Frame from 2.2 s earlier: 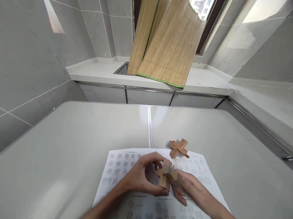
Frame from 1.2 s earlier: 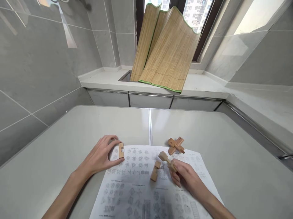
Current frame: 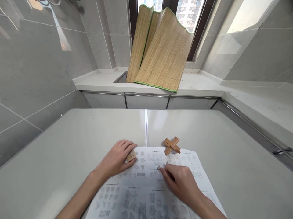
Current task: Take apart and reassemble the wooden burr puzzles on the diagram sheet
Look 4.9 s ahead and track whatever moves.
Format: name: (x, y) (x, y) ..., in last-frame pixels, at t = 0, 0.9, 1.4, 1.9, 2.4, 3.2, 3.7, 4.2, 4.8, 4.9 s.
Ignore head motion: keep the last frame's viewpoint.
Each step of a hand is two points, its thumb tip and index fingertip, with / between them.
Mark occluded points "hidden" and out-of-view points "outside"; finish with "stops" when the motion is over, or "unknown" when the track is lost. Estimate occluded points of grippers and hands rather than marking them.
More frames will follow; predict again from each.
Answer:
light wooden notched block: (130, 158) (116, 151) stops
light wooden notched block: (133, 155) (120, 148) stops
brown wooden C-shaped slat: (172, 145) (172, 145) (172, 145) (171, 144) (170, 145) (167, 150) (161, 159) (161, 161) (161, 165) (161, 161)
brown wooden slat with notched slot: (172, 145) (172, 145) (172, 145) (171, 145) (170, 145) (165, 150) (160, 158) (159, 160) (158, 163) (158, 158)
brown wooden slat with closed slot: (173, 147) (173, 147) (173, 147) (174, 146) (172, 146) (169, 151) (165, 157) (165, 159) (166, 162) (167, 158)
left hand: (136, 159)/(139, 148) (157, 140)/(157, 139) (153, 138)/(153, 141) (151, 139)/(150, 142) (151, 139)/(150, 142) (167, 166)/(163, 141) (165, 182)/(163, 146) (165, 183)/(162, 147) (167, 190)/(163, 154) (166, 183)/(163, 147)
right hand: (162, 169)/(171, 182) (163, 166)/(174, 178) (164, 162)/(170, 171) (177, 150)/(177, 148) (174, 148)/(172, 146) (174, 152)/(173, 155) (171, 158)/(168, 157) (169, 155)/(167, 161) (168, 158)/(169, 166) (169, 156)/(169, 164)

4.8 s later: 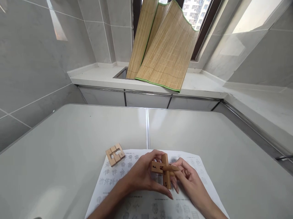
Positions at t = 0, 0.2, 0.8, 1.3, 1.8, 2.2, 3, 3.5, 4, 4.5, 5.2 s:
brown wooden C-shaped slat: (166, 172) (166, 168) (165, 166) (160, 157) (141, 152) (129, 148) (128, 155) stops
brown wooden slat with notched slot: (161, 168) (161, 163) (163, 156) (172, 148) (169, 151) (165, 153) (170, 162) (170, 160) (169, 159) (167, 167) (138, 152)
brown wooden slat with closed slot: (170, 168) (171, 163) (169, 159) (175, 150) (170, 154) (169, 158) (171, 164) (180, 166) (182, 166) (185, 182) (147, 155)
left hand: (174, 202)/(167, 159) (173, 193)/(167, 151) (166, 175)/(158, 169) (160, 158)/(160, 159) (133, 146)/(136, 149) (131, 151)/(133, 150) (165, 151)/(163, 154) (166, 151)/(165, 155) (164, 151)/(163, 155) (160, 153)/(160, 158) (137, 138)/(136, 145)
right hand: (174, 164)/(173, 173) (175, 162)/(174, 171) (175, 164)/(172, 165) (179, 156)/(178, 157) (178, 159)/(176, 161) (178, 162)/(175, 164) (182, 163)/(169, 156) (186, 167)/(174, 158) (185, 164)/(176, 156) (185, 174)/(179, 169) (148, 152)/(147, 151)

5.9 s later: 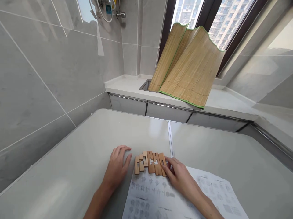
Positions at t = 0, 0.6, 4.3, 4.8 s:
light wooden notched block: (137, 165) (137, 165) (139, 159) (162, 207)
light wooden notched block: (141, 162) (141, 162) (142, 158) (169, 208)
light wooden notched block: (146, 159) (146, 159) (145, 156) (156, 181)
left hand: (131, 154)/(132, 151) (133, 151)/(132, 152) (150, 164)/(146, 151) outside/(176, 195)
right hand: (165, 164)/(162, 160) (199, 211)/(189, 206) unknown

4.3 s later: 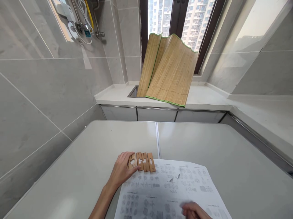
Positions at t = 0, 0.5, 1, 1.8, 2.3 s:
light wooden notched block: (130, 163) (149, 199) (149, 207) hidden hidden
light wooden notched block: (133, 161) (154, 199) (154, 207) hidden hidden
light wooden notched block: (136, 159) (146, 179) (160, 207) hidden hidden
left hand: (139, 165)/(135, 154) outside/(158, 186) outside/(156, 193) outside/(148, 203) outside/(148, 206)

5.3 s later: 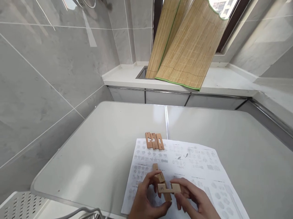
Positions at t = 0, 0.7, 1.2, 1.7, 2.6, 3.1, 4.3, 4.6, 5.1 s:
light wooden burr puzzle: (165, 185) (161, 188) (161, 181) (158, 178) (149, 175) (153, 180) (156, 188) (159, 191) (163, 200)
left hand: (167, 203)/(160, 174) (169, 209)/(161, 175) (165, 197)/(160, 180) (157, 183)/(163, 179) (145, 175)/(149, 185) (147, 176)/(153, 171) (167, 205)/(161, 174) (169, 213)/(163, 175) (169, 218)/(168, 183)
right hand: (173, 189)/(169, 185) (169, 189)/(169, 193) (166, 188)/(167, 191) (157, 187)/(163, 190) (156, 181)/(156, 177) (173, 177)/(170, 171) (164, 195)/(156, 183) (168, 185)/(161, 177) (168, 188)/(166, 200)

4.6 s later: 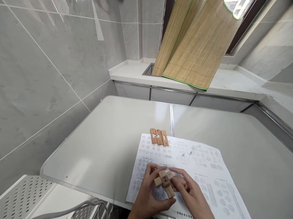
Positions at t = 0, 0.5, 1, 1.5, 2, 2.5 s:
light wooden burr puzzle: (165, 181) (169, 189) (189, 171) (221, 149) stops
left hand: (174, 202)/(168, 168) (173, 207)/(174, 175) (171, 196)/(168, 167) (168, 185)/(169, 174) (168, 182)/(170, 177) (169, 184)/(172, 182)
right hand: (174, 176)/(166, 169) (174, 179)/(171, 190) (195, 167)/(192, 174) (228, 148)/(228, 157) (234, 156)/(232, 158) (212, 188)/(210, 185)

